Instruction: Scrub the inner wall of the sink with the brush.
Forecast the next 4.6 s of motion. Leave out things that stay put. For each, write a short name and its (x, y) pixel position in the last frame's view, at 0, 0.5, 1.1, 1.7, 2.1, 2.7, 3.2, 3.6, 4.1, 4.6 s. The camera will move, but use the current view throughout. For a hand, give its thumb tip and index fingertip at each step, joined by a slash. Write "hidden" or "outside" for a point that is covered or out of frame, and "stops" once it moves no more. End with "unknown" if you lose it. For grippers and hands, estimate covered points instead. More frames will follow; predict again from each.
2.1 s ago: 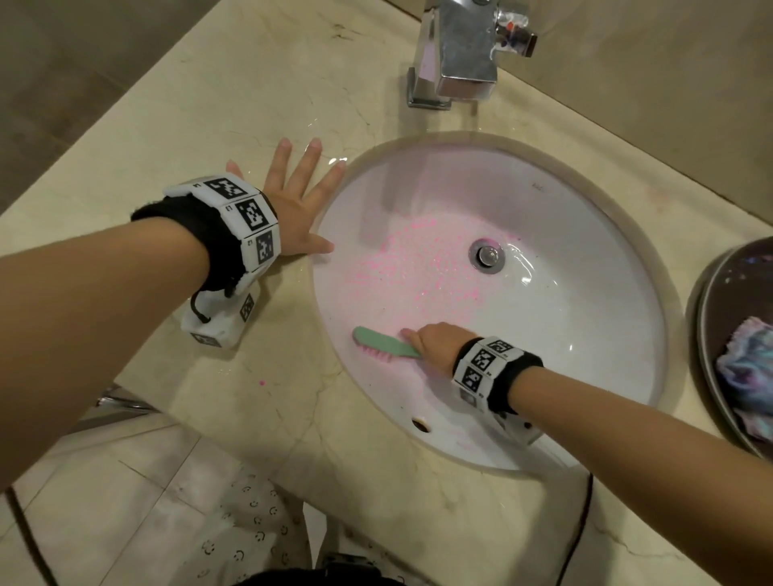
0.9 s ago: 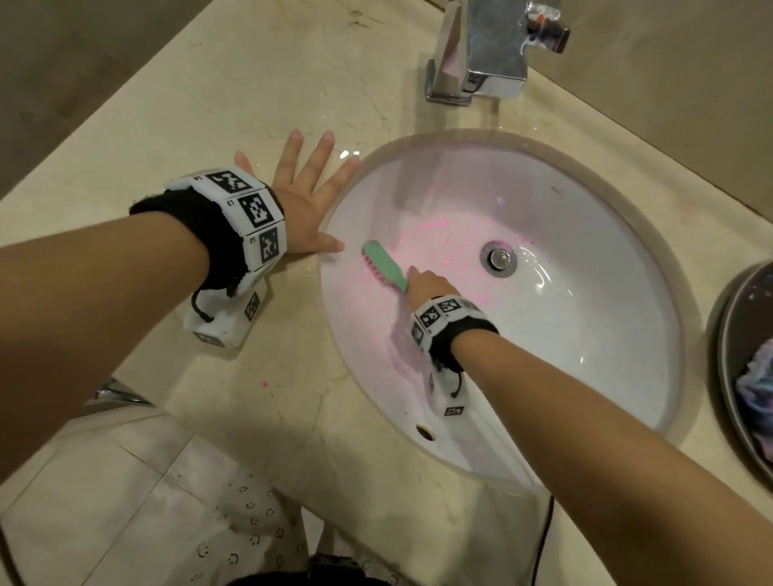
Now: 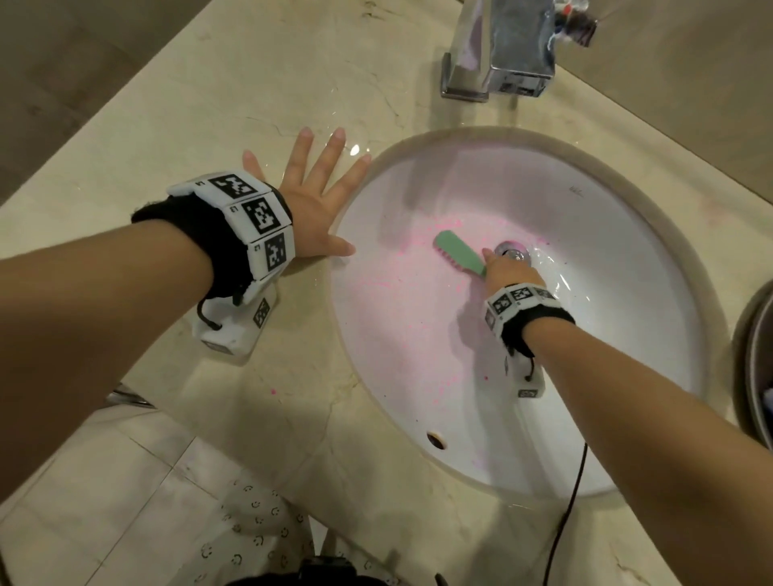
green scrub brush: (478, 267) (484, 309) (516, 318) (567, 305) (557, 281) (553, 282) (546, 276) (562, 292) (552, 324) (532, 310)
left hand: (358, 248)/(365, 154) (357, 249)/(364, 155) (355, 250)/(362, 157) (375, 229)/(375, 145) (405, 194)/(408, 107) (402, 221)/(411, 114) stops
right hand: (486, 272)/(479, 246) (493, 306)/(485, 297) (533, 317)/(524, 288) (564, 312)/(572, 339) (558, 294)/(556, 304) (552, 289)/(550, 308) (549, 285)/(547, 304) (562, 289)/(554, 323) (551, 327)/(552, 343) (537, 315)/(539, 331)

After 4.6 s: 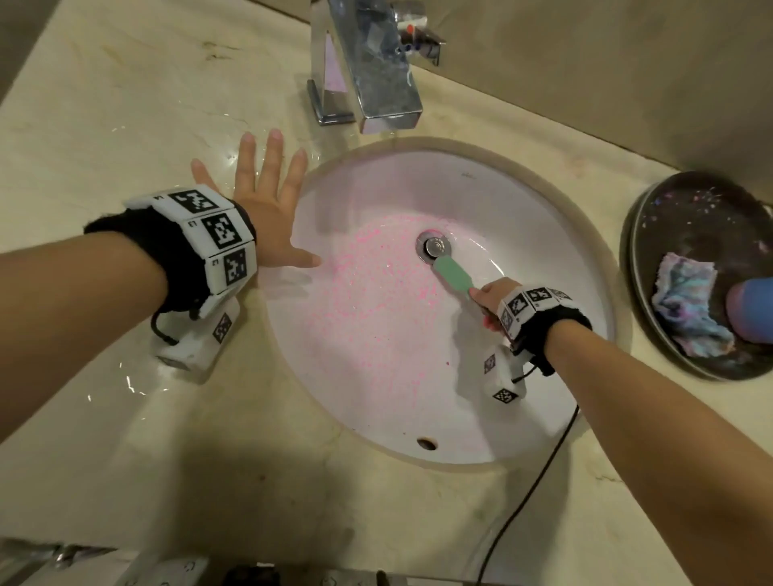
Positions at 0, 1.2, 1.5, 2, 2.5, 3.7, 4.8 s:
green scrub brush: (466, 288) (475, 355) (465, 344) (465, 332) (458, 320) (470, 348) (468, 339)
right hand: (472, 290)/(479, 304) (478, 354)/(504, 350) (466, 345)/(499, 337) (472, 336)/(496, 321) (459, 322)/(491, 318) (478, 340)/(500, 324) (466, 337)/(497, 325)

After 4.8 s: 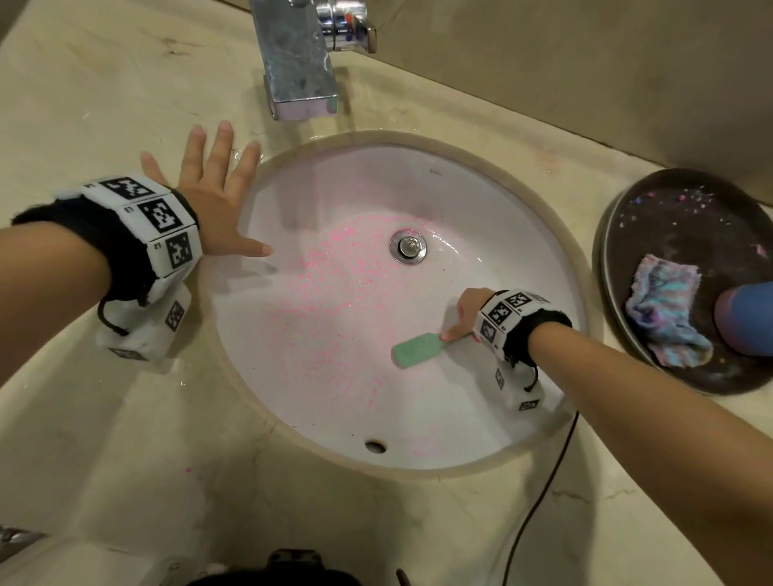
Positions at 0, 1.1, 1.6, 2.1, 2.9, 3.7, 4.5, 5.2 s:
green scrub brush: (438, 342) (451, 293) (433, 306) (438, 317) (430, 329) (420, 312) (413, 294) (416, 267)
left hand: (275, 251)/(250, 144) (384, 266)/(380, 250) (439, 302)/(430, 320) (440, 312)/(440, 326) (431, 326)/(417, 342) (424, 311)/(408, 328) (419, 289)/(399, 306) (419, 264)/(405, 284)
right hand: (437, 340)/(469, 328) (443, 316)/(446, 312) (507, 337)/(529, 331) (510, 388)/(611, 355) (509, 392)/(611, 354) (511, 393)/(610, 351) stops

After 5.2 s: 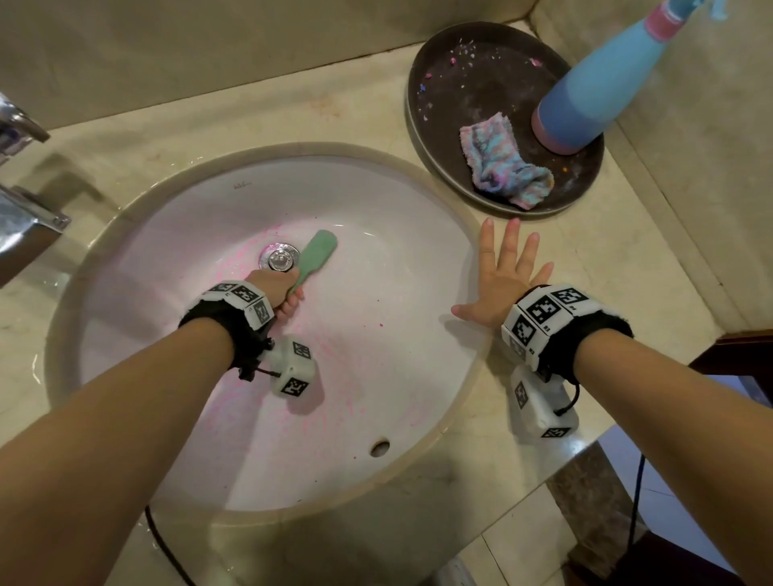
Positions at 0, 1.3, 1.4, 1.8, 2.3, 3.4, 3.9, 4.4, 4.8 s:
green scrub brush: (300, 274) (313, 296) (311, 292) (320, 314) (350, 361) (349, 362) (361, 353) (301, 297) (308, 303)
left hand: (300, 269)/(302, 297) (315, 286)/(313, 318) (315, 286)/(313, 316) (321, 307)/(317, 337) (352, 352)/(338, 381) (351, 358)/(332, 384) (365, 345)/(347, 374) (301, 288)/(300, 322) (309, 288)/(311, 328)

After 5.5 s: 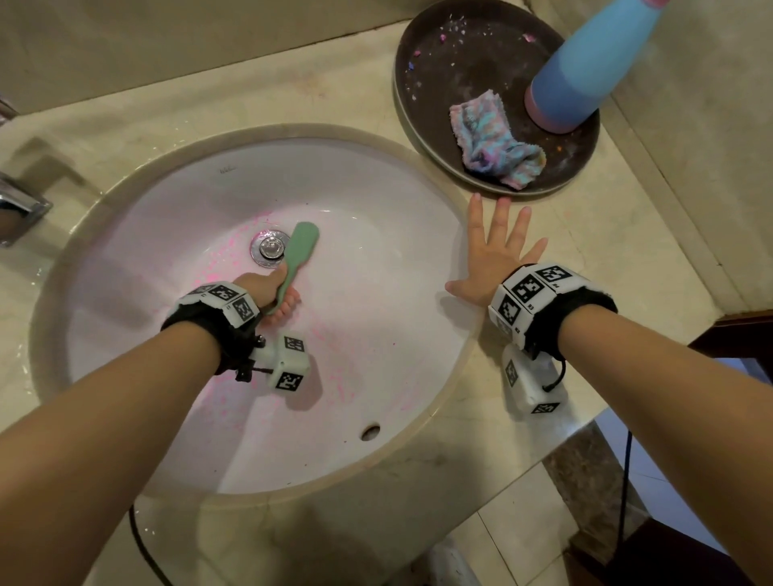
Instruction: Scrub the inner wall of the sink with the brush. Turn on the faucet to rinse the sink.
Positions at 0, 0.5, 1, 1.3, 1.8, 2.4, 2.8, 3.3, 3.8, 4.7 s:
green scrub brush: (290, 272) (356, 340) (317, 348) (337, 376) (301, 357) (123, 336) outside outside outside outside
chrome faucet handle: (6, 111) (6, 111) (6, 111) (6, 111) (6, 111) (6, 111) (6, 111) (6, 111) (3, 94) (1, 91)
left hand: (285, 259)/(298, 299) (359, 332)/(331, 361) (323, 340)/(299, 373) (342, 368)/(311, 399) (310, 345)/(282, 380) (153, 284)/(154, 356) outside outside outside outside
right hand: (442, 286)/(477, 196) (442, 286)/(477, 196) (444, 285)/(476, 196) (444, 285)/(477, 197) (446, 286)/(478, 197) (450, 275)/(477, 213) (253, 219)/(290, 232) (96, 145)/(123, 165) (37, 115)/(72, 122) (15, 91)/(11, 97)

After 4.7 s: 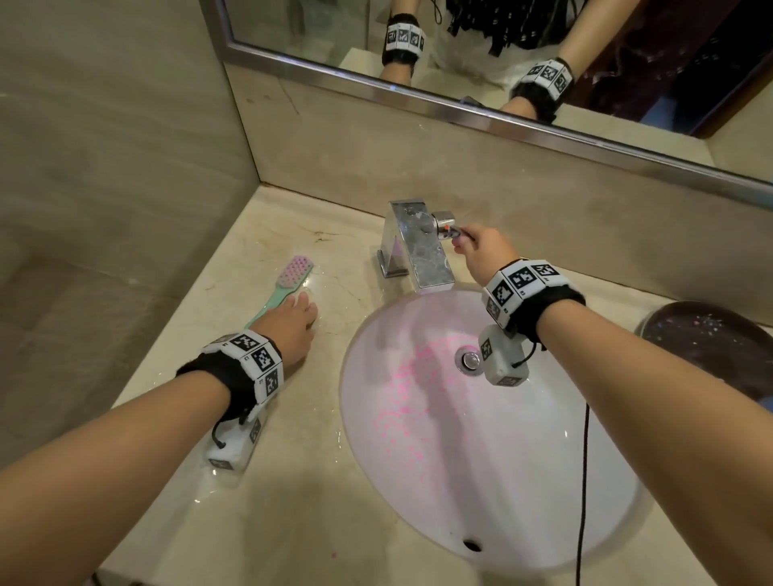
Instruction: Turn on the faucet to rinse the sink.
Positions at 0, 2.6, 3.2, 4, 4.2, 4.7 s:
left hand: (312, 323)/(315, 299) (299, 315)/(301, 322) (297, 319)/(300, 328) (348, 310)/(344, 307) (351, 349)/(345, 343) (331, 380)/(319, 363)
right hand: (461, 235)/(450, 232) (520, 364)/(516, 373) (597, 401)/(566, 415) (596, 343)/(560, 353) (581, 338)/(545, 351) (492, 332)/(462, 359)

